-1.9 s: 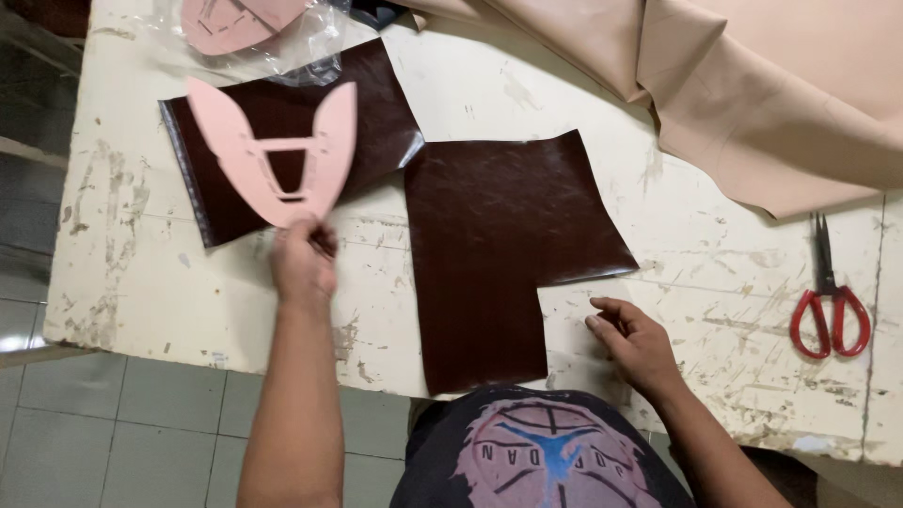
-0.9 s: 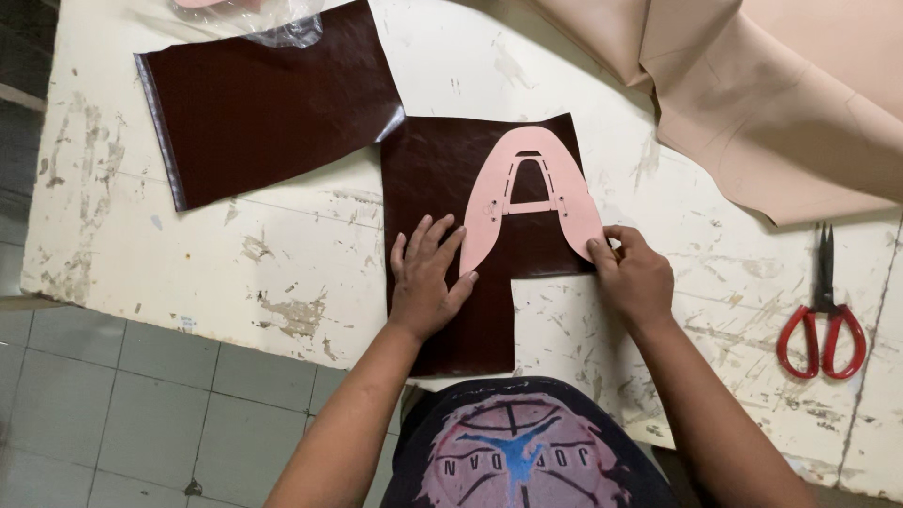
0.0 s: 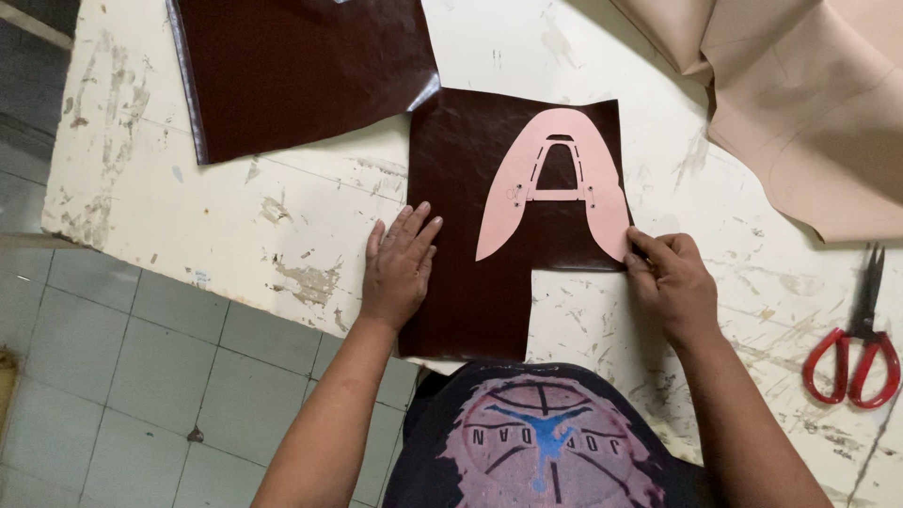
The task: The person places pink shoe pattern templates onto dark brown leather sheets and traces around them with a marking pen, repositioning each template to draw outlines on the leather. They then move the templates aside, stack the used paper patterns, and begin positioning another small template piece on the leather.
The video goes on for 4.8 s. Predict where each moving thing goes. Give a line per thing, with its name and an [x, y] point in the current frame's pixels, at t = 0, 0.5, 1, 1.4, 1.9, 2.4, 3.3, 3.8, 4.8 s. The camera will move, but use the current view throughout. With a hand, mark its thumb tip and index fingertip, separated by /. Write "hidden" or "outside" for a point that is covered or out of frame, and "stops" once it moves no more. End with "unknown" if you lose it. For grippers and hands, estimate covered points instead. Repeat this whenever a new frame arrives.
pink U-shaped shoe pattern template: [555, 195] [534, 199] [525, 198] [525, 198] [525, 198] [533, 210] [542, 201] [546, 209] [538, 212]
dark brown leather sheet: [444, 135] [419, 137] [402, 124] [404, 116] [396, 109] [407, 131] stops
thin marking pen: hidden [636, 261] [626, 162] [590, 78] hidden hidden hidden hidden hidden
left hand: [430, 251]/[438, 222] [422, 244]/[393, 209] [399, 195]/[376, 184] [524, 327]/[536, 275] [517, 333]/[532, 284] [463, 269]/[460, 214] [454, 253]/[464, 216] [461, 262]/[468, 221] [452, 263]/[459, 224]
right hand: [629, 260]/[631, 234] [615, 266]/[637, 244] [596, 160]/[621, 140] [569, 106]/[578, 99] [582, 101]/[609, 74] [608, 287]/[619, 251] [646, 264]/[631, 247] [632, 284]/[632, 254] [624, 288]/[623, 262]

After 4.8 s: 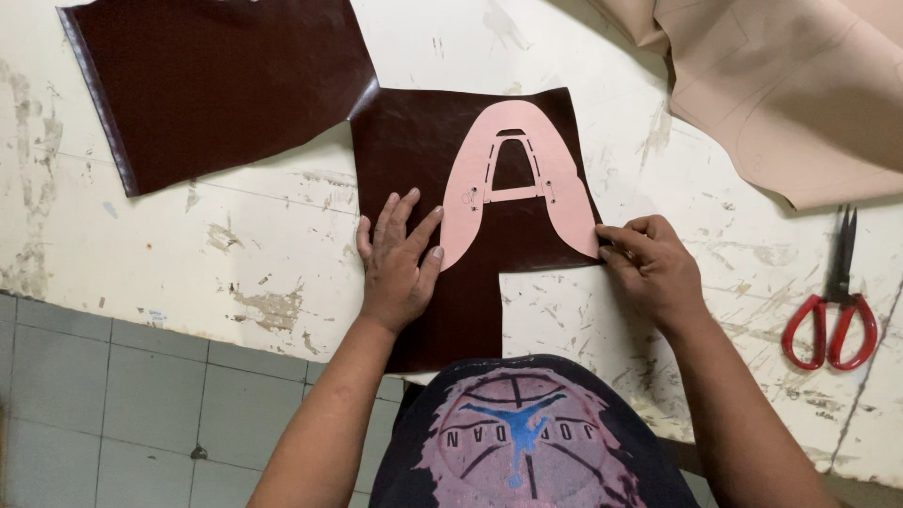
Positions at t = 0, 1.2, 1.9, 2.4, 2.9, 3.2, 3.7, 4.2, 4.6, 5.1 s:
left hand: [440, 252]/[442, 215] [430, 252]/[435, 216] [428, 253]/[428, 216] [429, 251]/[431, 214] [431, 250]/[433, 215] [431, 249]/[433, 214] [442, 246]/[459, 214] [557, 239]/[544, 175] [544, 238]/[537, 187] [573, 228]/[569, 188]
right hand: [603, 254]/[600, 230] [601, 251]/[590, 232] [589, 253]/[584, 233] [585, 252]/[585, 230] [587, 252]/[588, 230] [587, 250]/[587, 229] [587, 250]/[587, 229] [586, 248]/[587, 228] [544, 171]/[528, 165] [416, 243]/[419, 235]

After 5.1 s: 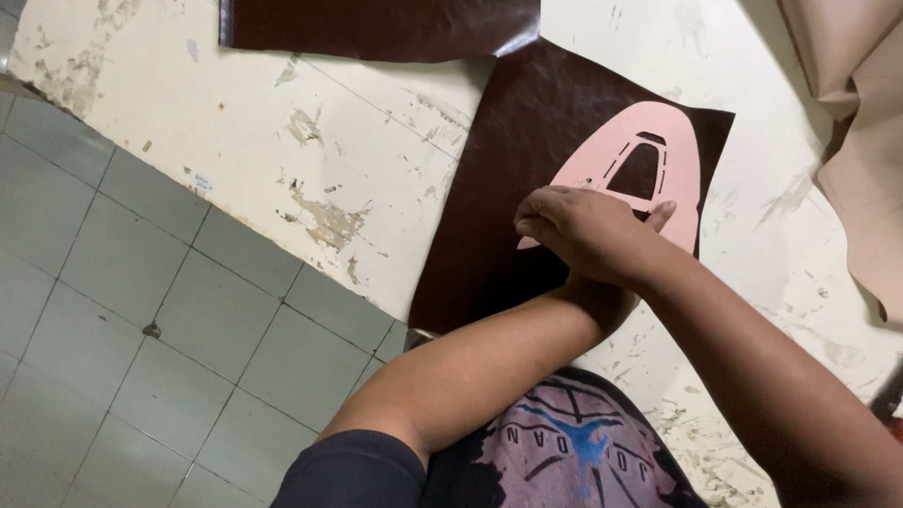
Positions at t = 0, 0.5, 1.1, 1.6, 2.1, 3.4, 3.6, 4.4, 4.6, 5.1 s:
thin marking pen: hidden hidden hidden [687, 107] [728, 223] [679, 295] [672, 271] [675, 226] stops
left hand: [661, 268]/[672, 227] [667, 263]/[678, 213] [662, 268]/[672, 197] [658, 269]/[674, 200] [659, 279]/[672, 208] [656, 279]/[671, 211] [653, 281]/[670, 209] [651, 268]/[604, 193] [652, 269]/[607, 194] [652, 264]/[599, 200]
right hand: [522, 227]/[522, 219] [523, 238]/[524, 231] [610, 129]/[613, 127] [697, 108]/[695, 107] [728, 225]/[730, 224] [687, 307]/[688, 298] [678, 281]/[680, 270] [681, 230]/[685, 228] stops

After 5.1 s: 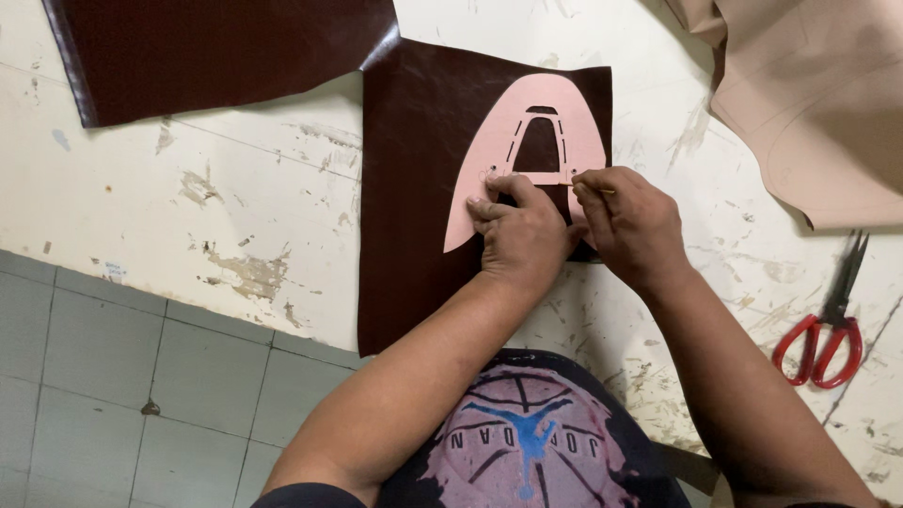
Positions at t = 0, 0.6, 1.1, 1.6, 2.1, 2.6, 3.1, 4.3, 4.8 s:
thin marking pen: [576, 183] [568, 138] [537, 112] [539, 168] [529, 175] [520, 181] [516, 184] [453, 251] [523, 152]
left hand: [573, 225]/[506, 176] [578, 230]/[507, 178] [580, 234]/[511, 181] [559, 227]/[513, 184] [491, 195]/[497, 184] [478, 196]/[488, 191] [478, 194]/[486, 195] [480, 184]/[488, 180] [476, 177]/[488, 147]
right hand: [578, 187]/[584, 182] [571, 137]/[577, 133] [540, 121]/[544, 115] [545, 167]/[550, 161] [539, 177]/[541, 171] [528, 186]/[532, 179] [522, 192]/[527, 186] [460, 266]/[456, 255] [532, 148]/[535, 142]

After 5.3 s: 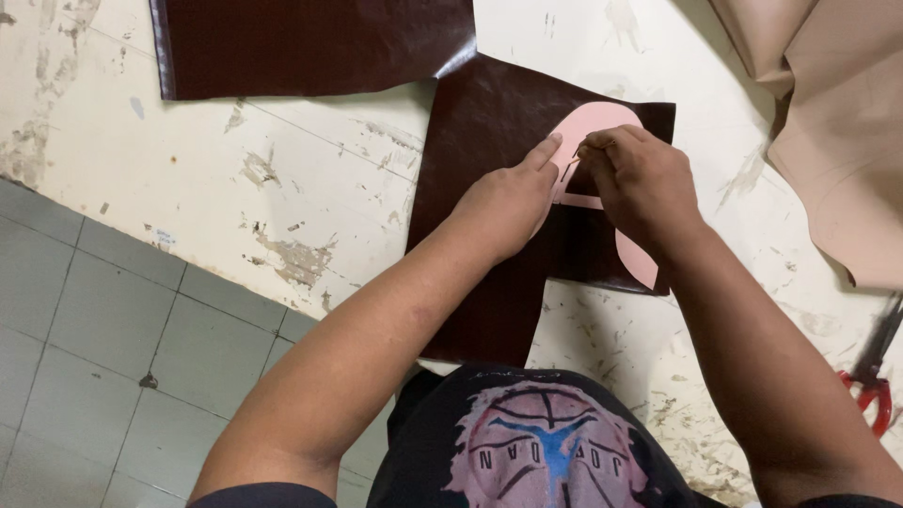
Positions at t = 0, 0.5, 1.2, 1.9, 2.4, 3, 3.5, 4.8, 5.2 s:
thin marking pen: [580, 155] [583, 151] [599, 136] [632, 146] [625, 167] [626, 195] [655, 201] [631, 224] [618, 199]
left hand: [552, 192]/[536, 191] [537, 194]/[548, 167] [544, 206]/[571, 159] [538, 208]/[584, 156] [544, 219]/[602, 199] [538, 221]/[602, 202] unknown
right hand: [583, 155]/[588, 149] [594, 144]/[601, 140] [610, 127]/[615, 122] [640, 141]/[647, 139] [632, 168]/[635, 166] [631, 196]/[636, 194] [657, 200]/[658, 200] [639, 233]/[641, 226] [609, 203]/[614, 194]

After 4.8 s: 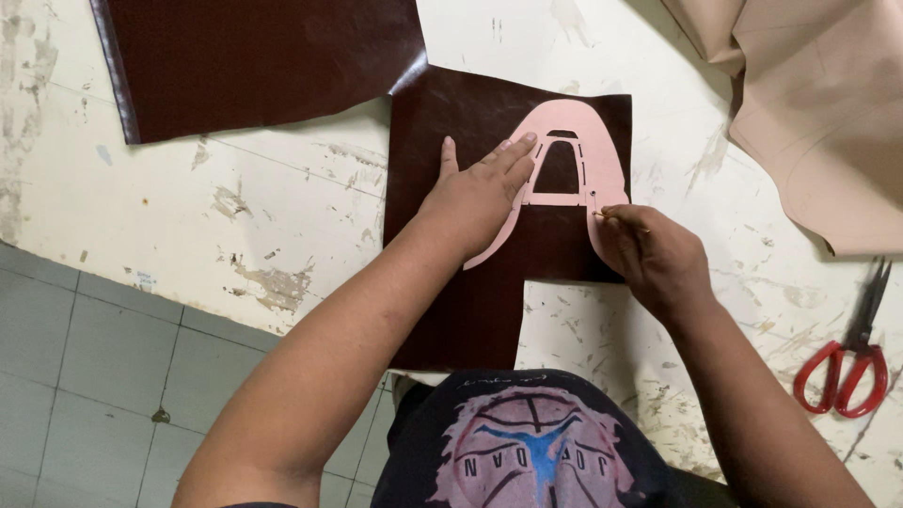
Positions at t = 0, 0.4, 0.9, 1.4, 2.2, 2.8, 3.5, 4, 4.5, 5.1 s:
pink U-shaped shoe pattern template: [556, 199] [551, 196] [552, 188] [551, 189] [552, 191] [631, 280] [651, 311] [501, 305] [543, 321] [557, 325]
dark brown leather sheet: [427, 119] [427, 119] [427, 119] [427, 119] [427, 119] [427, 119] [427, 119] [441, 115] [437, 140] [435, 139]
thin marking pen: [602, 214] [585, 191] [522, 184] [522, 205] [572, 209] hidden hidden hidden hidden hidden
left hand: [495, 185]/[530, 155] [486, 220]/[521, 160] [487, 224]/[522, 164] [489, 225]/[519, 171] [490, 219]/[517, 155] [468, 292]/[457, 244] [399, 308]/[400, 268] [188, 131]/[105, 95] [142, 111]/[126, 101] [138, 138]/[101, 109]
right hand: [611, 222]/[612, 215] [576, 196]/[581, 186] [532, 196]/[534, 185] [533, 215]/[538, 202] [582, 197]/[568, 188] [667, 307]/[700, 303] [664, 368]/[662, 363] [514, 359]/[535, 357] [549, 374]/[557, 373] [578, 384]/[583, 383]

